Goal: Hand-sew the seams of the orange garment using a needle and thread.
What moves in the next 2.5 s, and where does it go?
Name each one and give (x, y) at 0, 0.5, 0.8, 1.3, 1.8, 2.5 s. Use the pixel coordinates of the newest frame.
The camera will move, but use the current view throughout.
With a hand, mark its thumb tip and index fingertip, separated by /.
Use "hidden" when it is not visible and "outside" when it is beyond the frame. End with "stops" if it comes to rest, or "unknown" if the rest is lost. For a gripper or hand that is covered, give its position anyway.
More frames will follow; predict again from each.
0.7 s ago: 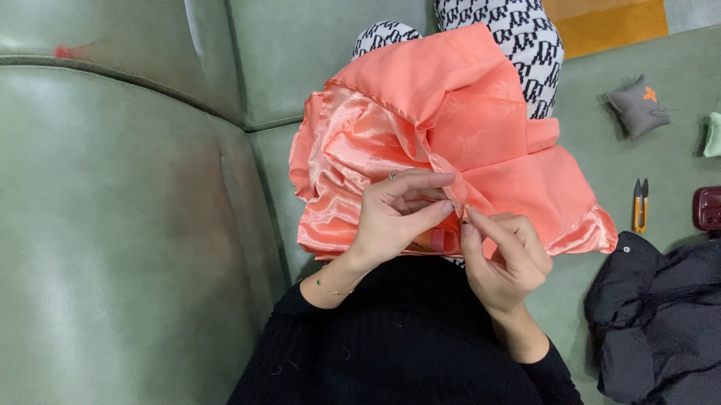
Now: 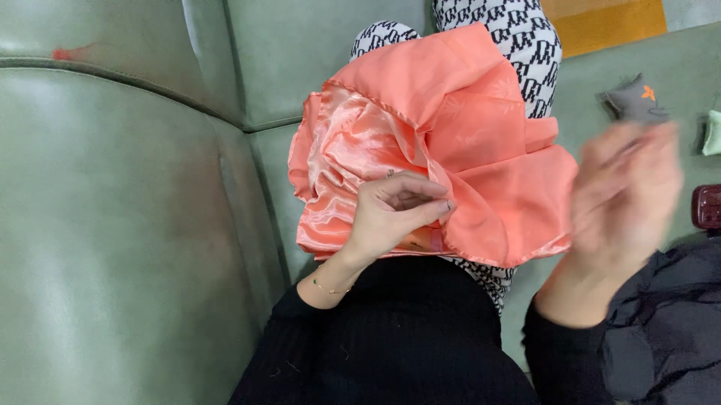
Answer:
sewing needle with thread: (473, 205) (481, 202) (485, 200) (449, 188) (449, 190) (443, 192)
left hand: (447, 209)/(441, 194) (445, 226)/(447, 204) (440, 209)/(440, 176) (443, 202)/(444, 173) (443, 200)/(445, 171) (436, 195)/(439, 174)
right hand: (651, 150)/(666, 127) outside (499, 186)/(499, 190) (458, 188)/(457, 185) (463, 191)/(453, 195) (452, 189)/(450, 188)

